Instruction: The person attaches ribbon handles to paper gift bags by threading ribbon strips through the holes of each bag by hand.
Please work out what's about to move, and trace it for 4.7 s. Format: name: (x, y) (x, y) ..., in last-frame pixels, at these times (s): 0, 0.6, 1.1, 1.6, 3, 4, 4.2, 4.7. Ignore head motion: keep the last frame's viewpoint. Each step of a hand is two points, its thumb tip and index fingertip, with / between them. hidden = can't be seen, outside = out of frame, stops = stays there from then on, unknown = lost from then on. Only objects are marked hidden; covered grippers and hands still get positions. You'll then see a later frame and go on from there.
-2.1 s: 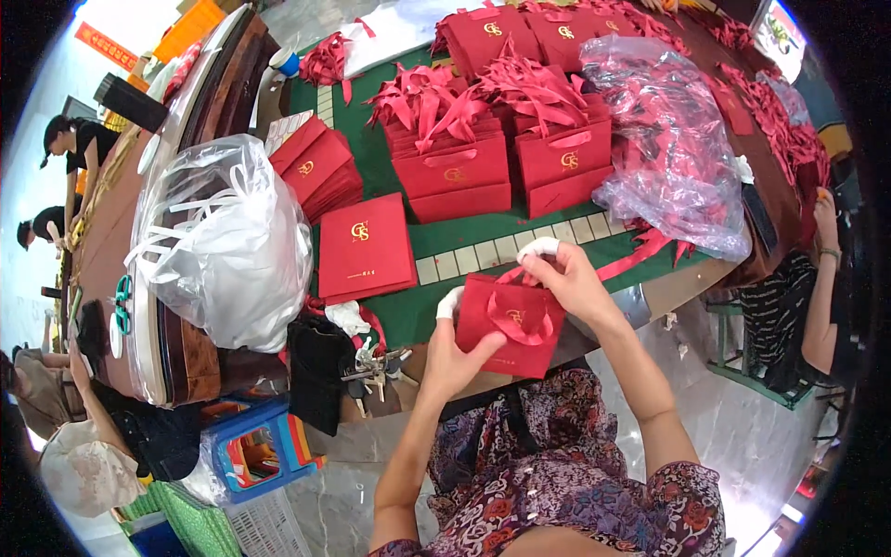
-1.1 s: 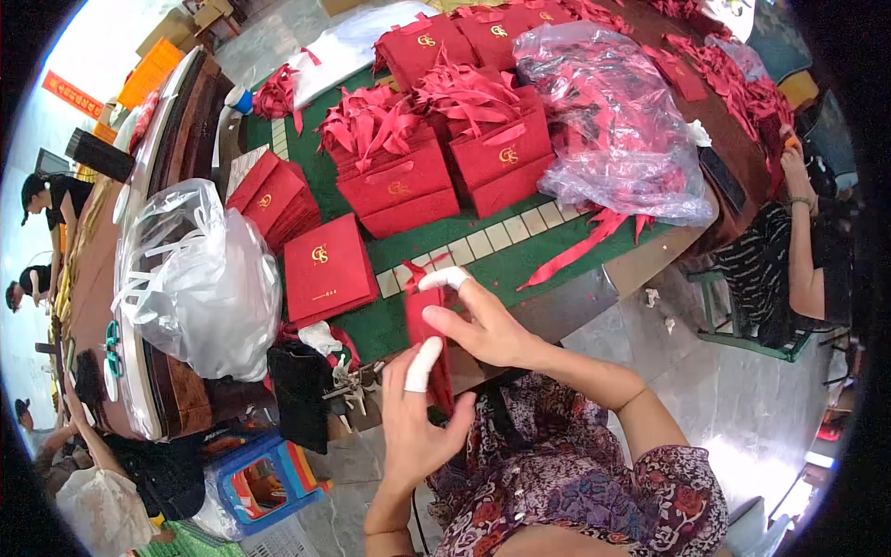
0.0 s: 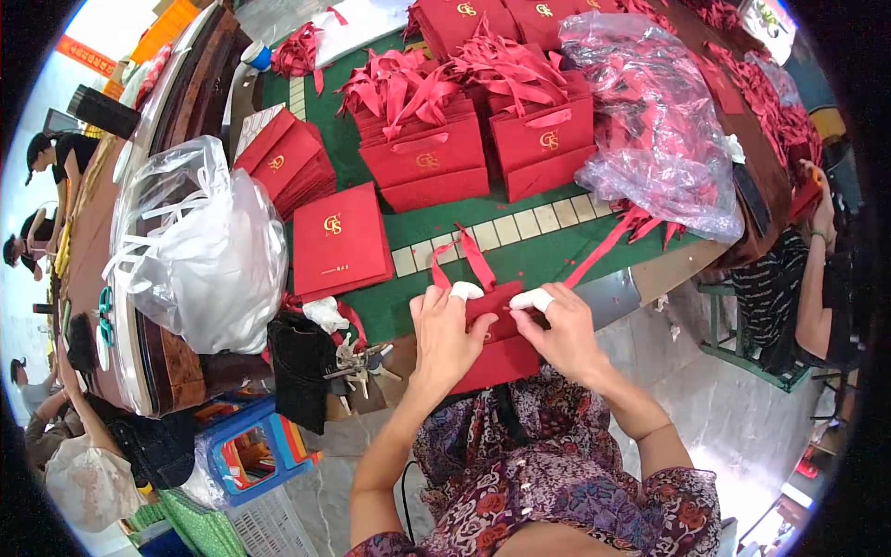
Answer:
red paper gift bag: (490, 338) (502, 340) (490, 344) (476, 347) (454, 338) stops
red ribbon strip: (599, 252) (597, 251) (593, 255) (612, 275) (496, 320) (420, 341) (405, 330) (408, 325)
left hand: (491, 318)/(476, 294) (501, 319)/(501, 302) (492, 312)/(481, 302) (501, 327)/(498, 317) (517, 351)/(502, 334) (413, 325)/(407, 310) (418, 321)/(412, 301) (421, 327)/(420, 315)
right hand: (517, 315)/(521, 304) (511, 311)/(520, 301) (511, 320)/(507, 305) (502, 302)/(509, 295) (501, 303)/(504, 295) (477, 366)/(475, 354) (446, 324)/(450, 316) (445, 324)/(453, 317)

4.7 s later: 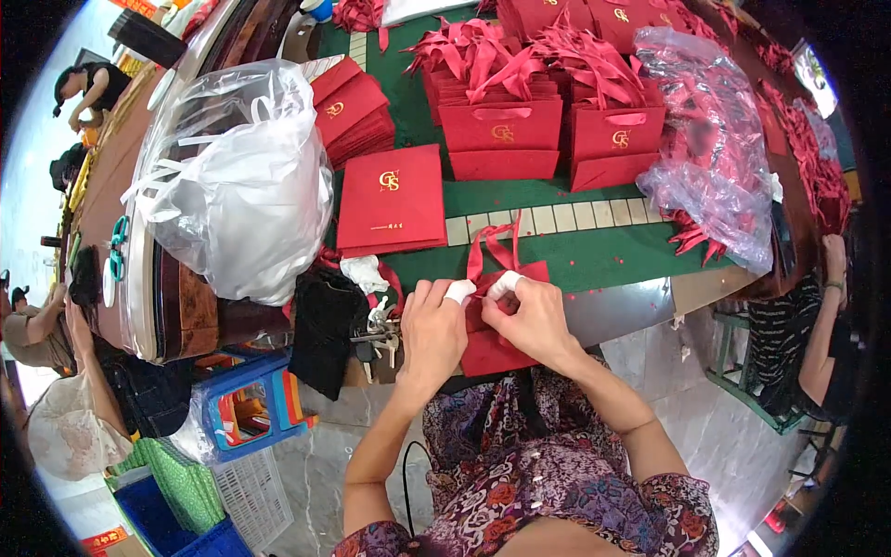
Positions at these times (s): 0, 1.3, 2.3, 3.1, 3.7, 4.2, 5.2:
red paper gift bag: (501, 320) (520, 319) (525, 341) (537, 331) (538, 330) (538, 331) (535, 322)
red ribbon strip: (482, 292) (481, 299) (518, 342) (530, 319) (533, 319) (532, 321) (536, 309)
left hand: (465, 301)/(466, 288) (481, 299)/(481, 286) (506, 320)/(497, 304) (512, 269)/(498, 249) (510, 257)/(505, 249) (514, 258)/(509, 247) (512, 314)/(502, 276)
right hand: (488, 302)/(497, 296) (490, 304)/(497, 296) (510, 305)/(508, 300) (535, 237)/(543, 234) (541, 246)/(541, 241) (541, 243)/(541, 237) (547, 217)/(540, 216)

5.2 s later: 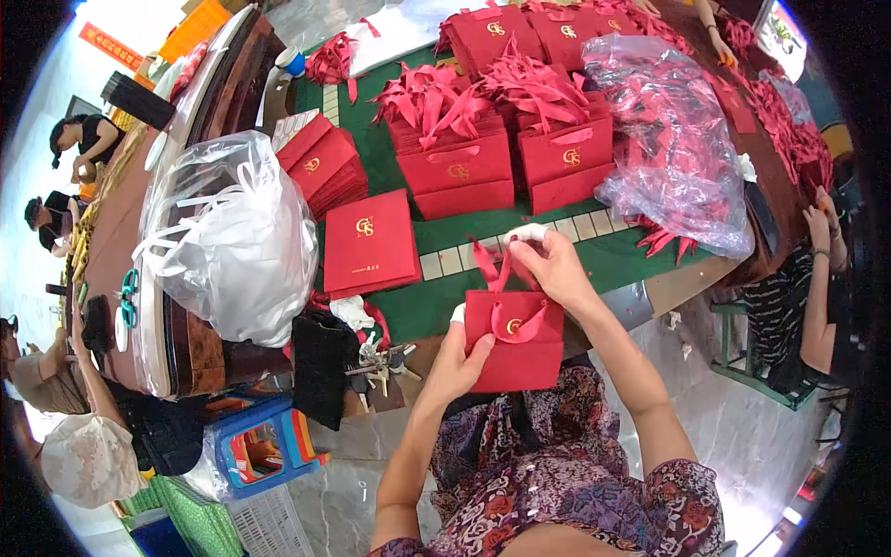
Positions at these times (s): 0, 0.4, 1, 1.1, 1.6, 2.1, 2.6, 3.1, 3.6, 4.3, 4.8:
red paper gift bag: (512, 341) (508, 358) (507, 349) (510, 355) (476, 242) (471, 197) (469, 183) stops
red paper gift bag: (369, 240) (369, 240) (369, 240) (369, 240) (369, 240) (369, 240) (369, 240) (368, 238) (367, 233) (442, 302) (487, 314)
red ribbon strip: (515, 329) (507, 311) (506, 298) (511, 306) (456, 183) (446, 140) (468, 164) stops
left hand: (491, 336)/(479, 302) (484, 351)/(473, 319) (479, 341)/(468, 303) (482, 343)/(472, 307) (480, 271)/(424, 242) (512, 260)/(498, 220) (490, 252)/(486, 215) (457, 322)/(449, 304) (417, 316)/(409, 297) (426, 341)/(429, 322) (467, 346)/(453, 322)
right hand: (513, 241)/(507, 241) (529, 230)/(529, 223) (495, 282)/(484, 286) (486, 276)/(468, 280) (441, 150)/(437, 147) (427, 135)/(421, 115) (499, 229)/(501, 196) (419, 273)/(413, 255) (414, 268)/(405, 246) (561, 312)/(557, 296) (637, 242)/(645, 228)

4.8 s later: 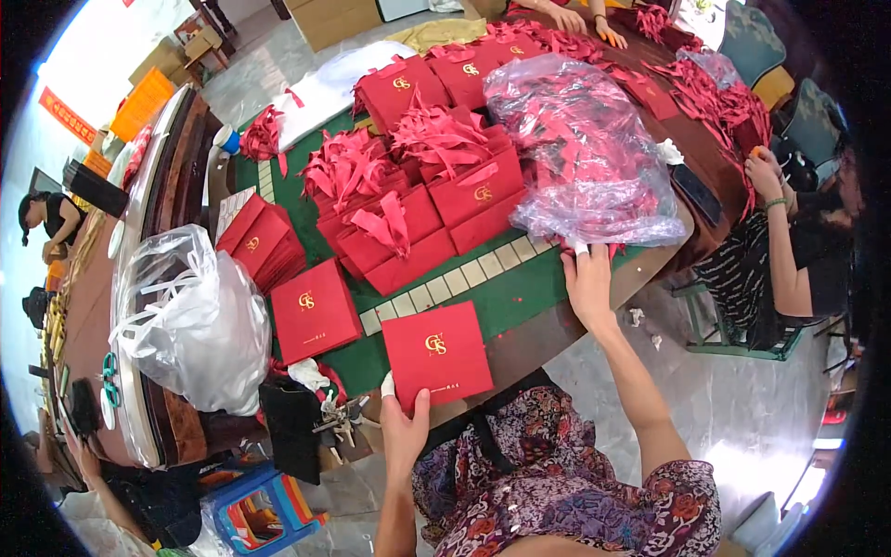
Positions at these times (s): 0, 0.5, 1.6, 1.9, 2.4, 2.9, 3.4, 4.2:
red paper gift bag: (436, 355) (457, 356) (459, 359) (460, 360) (458, 361) (465, 366) stops
red ribbon strip: hidden hidden (514, 288) (519, 279) (538, 299) (543, 296) (541, 299) (547, 291)
bunch of red ribbon strips: (592, 248) (554, 258) (556, 265) stops
left hand: (421, 388)/(405, 368) (438, 390)/(414, 390) (434, 359)/(413, 333) (441, 354)/(415, 326) (462, 346)/(442, 320) (460, 347)/(452, 325) (462, 347)/(460, 326) (467, 342)/(456, 335)
right hand: (570, 256)/(575, 241) (511, 295)/(515, 288) (517, 329)/(511, 316) (499, 318)/(491, 304) (480, 358)/(477, 348) (476, 332)/(475, 322) (471, 334)/(474, 322) (476, 317)/(474, 310)

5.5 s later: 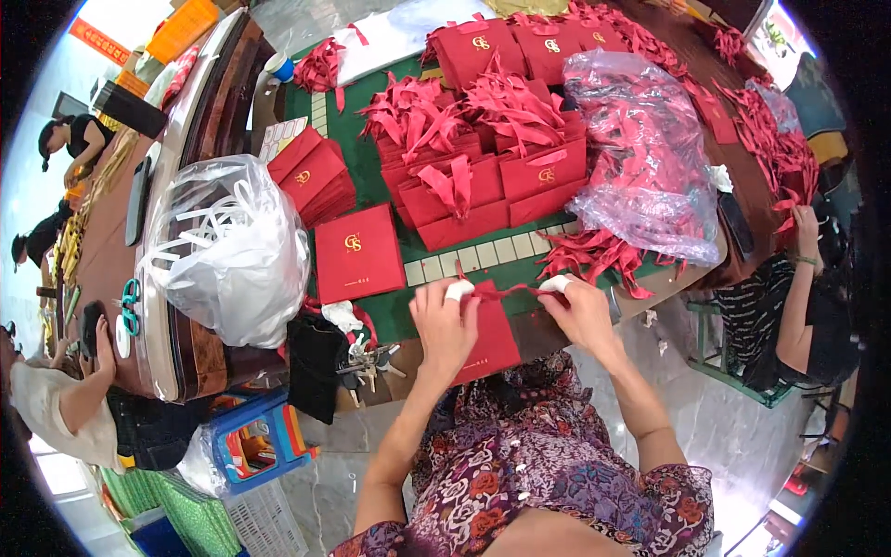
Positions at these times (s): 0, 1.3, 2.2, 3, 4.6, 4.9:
red paper gift bag: (476, 334) (466, 336) (476, 348) (487, 337) (492, 347) (492, 349)
red ribbon strip: (510, 291) (488, 284) (491, 282) (491, 279) (482, 334) (482, 336)
left hand: (477, 302)/(468, 291) (438, 325)/(428, 308) (436, 320)/(437, 315) (442, 318)/(444, 311) (474, 336)/(465, 325) (471, 335)/(460, 320)
right hand: (542, 301)/(547, 289) (480, 327)/(481, 317) (465, 322)/(468, 313) (463, 328)/(467, 321) (472, 319)/(474, 318) (468, 318)/(470, 319)

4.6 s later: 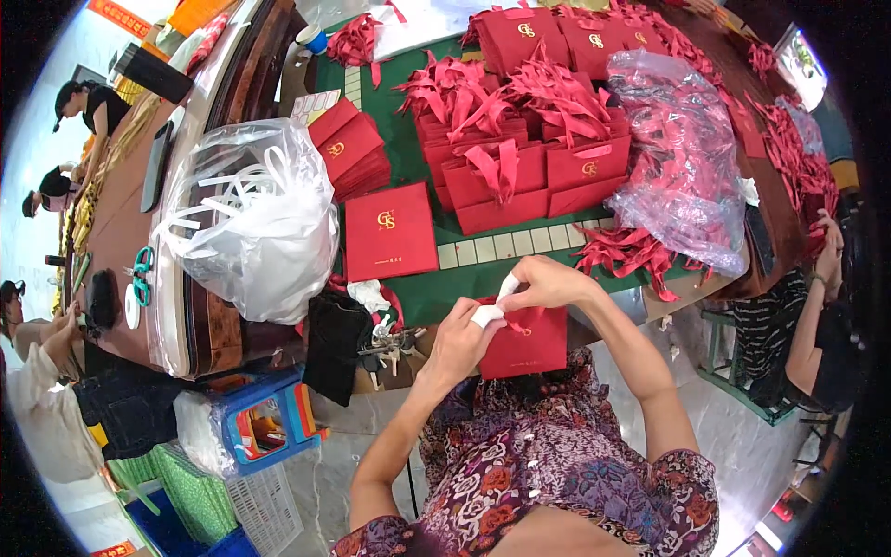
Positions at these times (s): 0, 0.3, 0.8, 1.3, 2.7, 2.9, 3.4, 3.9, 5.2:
red paper gift bag: (522, 337) (521, 340) (520, 336) (516, 333) (496, 327) (500, 330) (512, 342) (460, 331) (512, 332)
red ribbon strip: (512, 323) (511, 326) (514, 292) (513, 290) (510, 284) (513, 283) (521, 292) (476, 273) (496, 259)
red ribbon strip: hidden hidden hidden hidden hidden hidden hidden (587, 267) (602, 292)
left hand: (504, 325)/(498, 312) (502, 323)/(492, 308) (495, 300)/(485, 289) (498, 279)/(485, 269) (484, 336)/(471, 295) (489, 336)/(477, 298) (497, 348)/(486, 307) (443, 342)/(423, 304) (511, 314)/(506, 288)
right hand: (504, 307)/(505, 306) (500, 306)/(501, 307) (515, 257)/(522, 253) (516, 266)/(515, 261) (527, 265)/(526, 262) (528, 267)/(528, 259) (539, 235)/(537, 232) (579, 237)/(575, 223) (535, 310)/(539, 300)

